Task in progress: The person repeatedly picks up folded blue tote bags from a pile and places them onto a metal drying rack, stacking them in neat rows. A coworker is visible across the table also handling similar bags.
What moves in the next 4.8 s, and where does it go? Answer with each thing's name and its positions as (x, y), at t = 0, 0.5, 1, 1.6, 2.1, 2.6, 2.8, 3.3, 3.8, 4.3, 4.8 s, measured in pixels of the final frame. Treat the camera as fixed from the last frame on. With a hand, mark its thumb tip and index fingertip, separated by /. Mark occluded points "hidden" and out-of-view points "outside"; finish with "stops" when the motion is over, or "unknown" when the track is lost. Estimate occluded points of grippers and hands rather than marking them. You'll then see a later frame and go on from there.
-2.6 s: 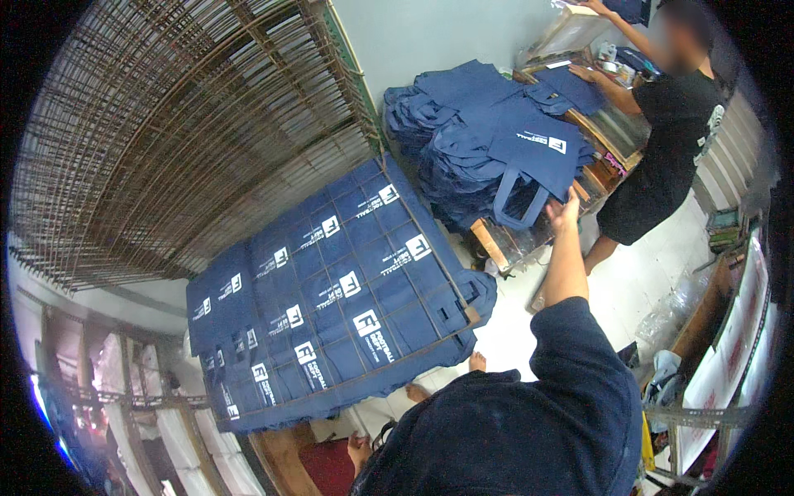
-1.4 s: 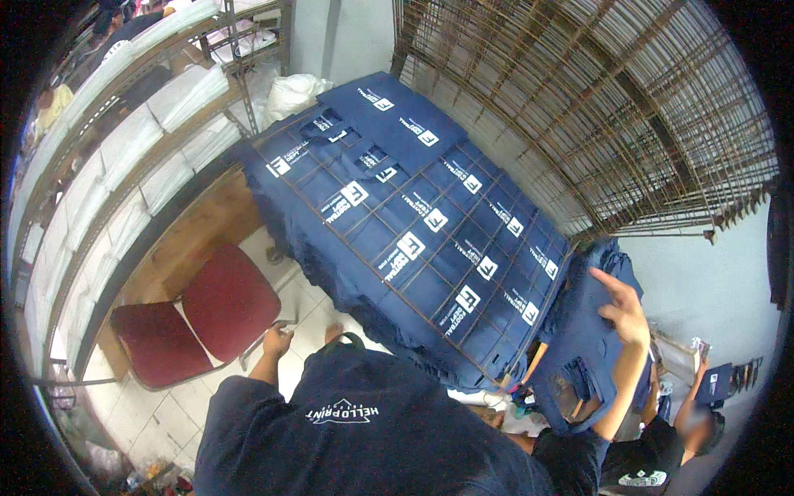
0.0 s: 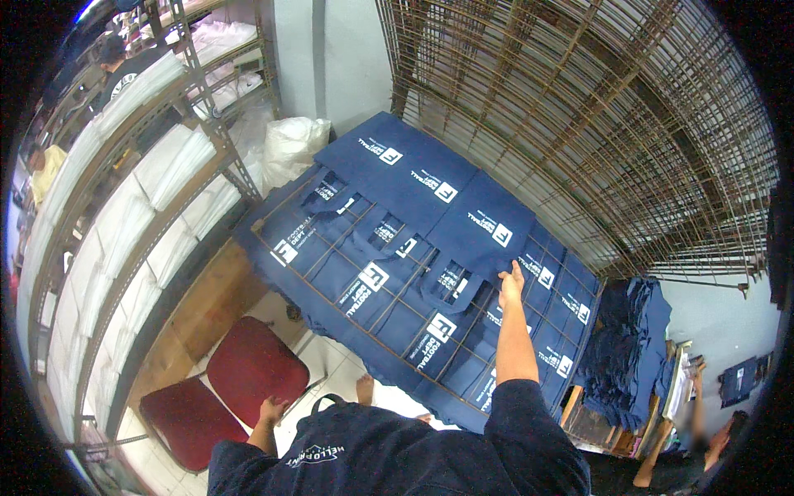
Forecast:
navy tote bag with white logo: hidden hidden hidden hidden (670, 381) (651, 378) (650, 381) (648, 385) (674, 412) (599, 369) (541, 274)
left hand: (286, 402)/(275, 396) (287, 393)/(281, 389) (287, 393)/(279, 387) (308, 365)/(305, 364) (331, 395)/(330, 392) (325, 417)/(323, 414) (327, 419)/(325, 415) (326, 421)/(324, 416) (282, 453)/(280, 448) (327, 422)/(318, 417) (309, 439)/(301, 434)
right hand: (499, 276)/(513, 261) (495, 275)/(508, 260) (512, 278)/(535, 273) (585, 406)/(591, 408) (641, 424)/(631, 417) (636, 390)/(631, 398) (634, 391)/(629, 399) (636, 404)/(634, 406) (683, 408)/(702, 383) (616, 393)/(607, 355) (549, 318)/(562, 297)

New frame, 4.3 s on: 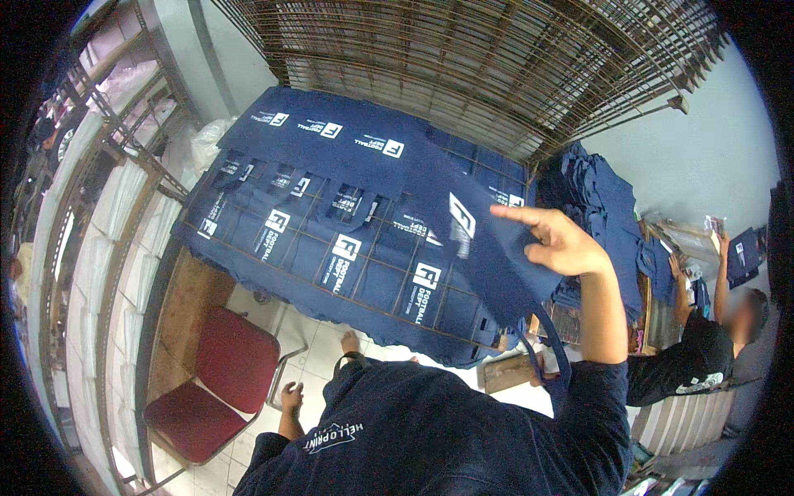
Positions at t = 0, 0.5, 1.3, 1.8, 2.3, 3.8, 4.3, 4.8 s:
navy tote bag with white logo: (462, 217) (444, 172) stops
navy tote bag with white logo: hidden hidden hidden hidden hidden (629, 256) (633, 249) (598, 290)
left hand: (302, 384)/(295, 382) (292, 405)/(286, 404) (288, 408)/(281, 407) (289, 398)/(282, 396) (304, 371)/(295, 366) (314, 365)/(309, 360) (317, 375)/(306, 369) (322, 356)/(313, 352)
right hand: (537, 258)/(500, 213) (476, 217)/(485, 193) (475, 207)/(481, 190) (479, 203)/(488, 188) (526, 263)/(534, 255) (635, 273)/(622, 267) (662, 258)/(668, 252) (607, 298)/(589, 250)

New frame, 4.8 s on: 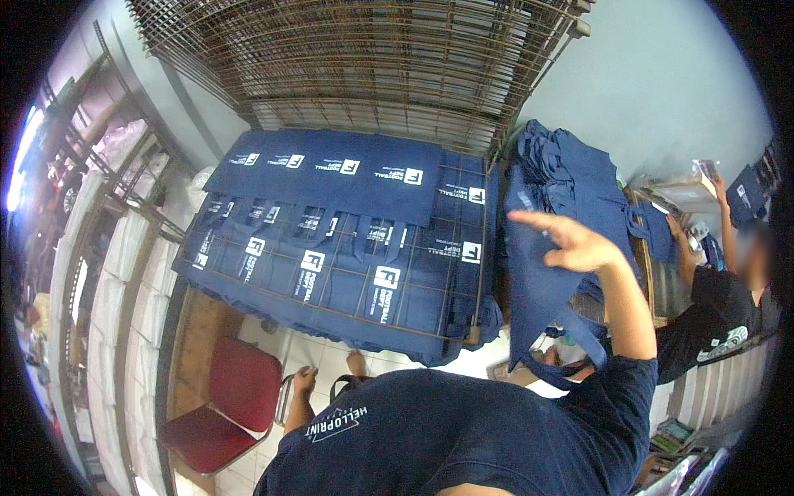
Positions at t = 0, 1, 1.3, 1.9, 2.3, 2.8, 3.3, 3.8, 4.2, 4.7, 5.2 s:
navy tote bag with white logo: (536, 254) (458, 197) stops
navy tote bag with white logo: hidden hidden hidden hidden hidden hidden hidden (690, 243) (690, 243) (613, 195) (346, 323)
left hand: (316, 372)/(309, 370) (311, 426)/(301, 424) (306, 420)/(295, 420) (306, 419)/(295, 418) (309, 417)/(300, 417) (312, 417)/(305, 415) (317, 388)/(310, 382) (324, 373)/(327, 368) (316, 377)/(314, 372) (315, 373)/(308, 367) (375, 294)/(427, 304)
right hand: (554, 261)/(518, 215) (497, 226)/(499, 206) (493, 223)/(496, 204) (494, 222)/(497, 204) (493, 222)/(495, 206) (491, 215)/(500, 201) (516, 263)/(532, 249) (604, 285)/(612, 282) (635, 269)/(618, 265) (623, 217)/(623, 215) (520, 187)/(538, 158)

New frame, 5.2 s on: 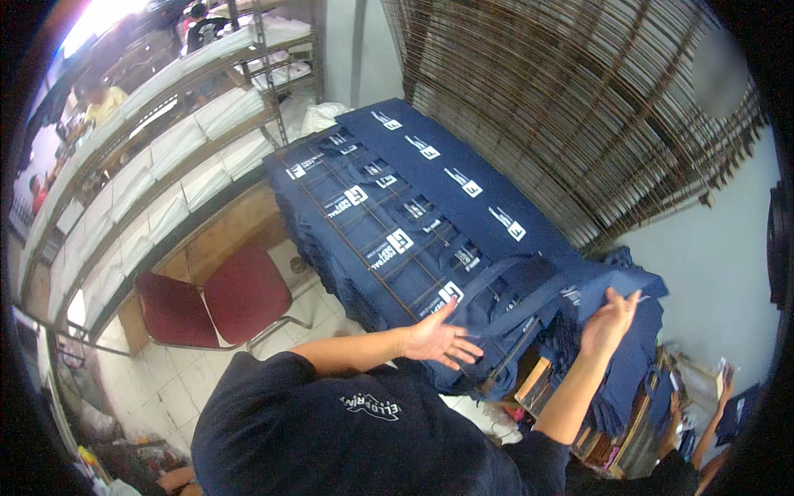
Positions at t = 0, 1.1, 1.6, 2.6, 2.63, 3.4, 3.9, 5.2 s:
navy tote bag with white logo: (583, 288) (317, 90) (330, 138) (336, 142) stops
navy tote bag with white logo: hidden hidden hidden hidden hidden hidden (637, 348) (540, 267)
left hand: (452, 301)/(482, 336) (260, 106)/(254, 80) (237, 331)/(231, 326) (243, 336)/(239, 337) (242, 337)/(239, 338) (256, 330)/(252, 329) (286, 330)/(293, 323) (441, 295)/(459, 341)
right hand: (611, 289)/(630, 277) (334, 141)/(362, 117) (336, 171)/(357, 166) (340, 169)/(360, 165) (340, 169)/(361, 165) (336, 154)/(357, 140) (585, 371)/(588, 375) (550, 295)/(566, 262)

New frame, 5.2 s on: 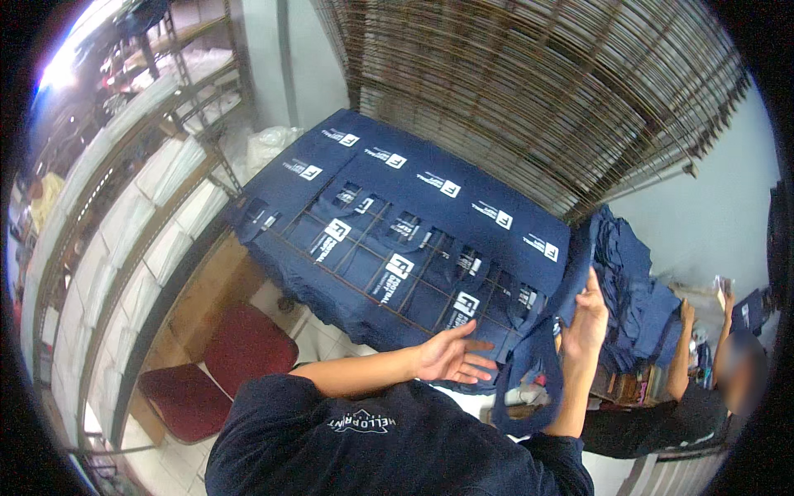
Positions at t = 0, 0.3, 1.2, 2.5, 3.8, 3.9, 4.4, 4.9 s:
navy tote bag with white logo: (573, 279) (455, 252) (341, 204) (343, 199) stops
left hand: (471, 318)/(496, 350) (426, 315)/(454, 340) (301, 218)/(300, 210) (297, 218)/(296, 209) (347, 296)/(367, 275) (360, 400)/(402, 389) outside (579, 473)/(594, 471)
right hand: (582, 297)/(583, 258) (477, 243)/(471, 199) (372, 249)/(392, 233) (368, 246)/(388, 234) (444, 321)/(456, 308) (457, 324)/(469, 311) (533, 366)/(542, 353) (535, 409)/(536, 408)

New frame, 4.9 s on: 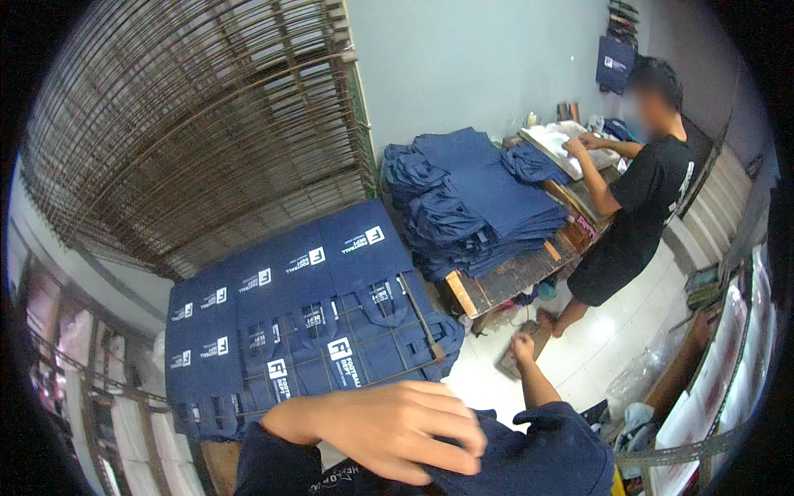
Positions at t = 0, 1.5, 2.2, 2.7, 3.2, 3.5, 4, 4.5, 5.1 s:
navy tote bag with white logo: hidden (491, 176) (505, 180) (291, 316) (231, 314) (267, 342) stops
left hand: (440, 481)/(472, 463) (376, 417)/(363, 403) (361, 417)/(350, 401) (315, 416)/(315, 396) (234, 374)/(230, 365) (254, 381)/(249, 376) (250, 380)/(244, 373) stops
right hand: (513, 339)/(515, 337) (507, 185)/(500, 193) (512, 128)/(506, 118) (276, 302)/(257, 283) (284, 327)/(282, 293) (312, 346)/(312, 322) (312, 348)/(316, 327) stops

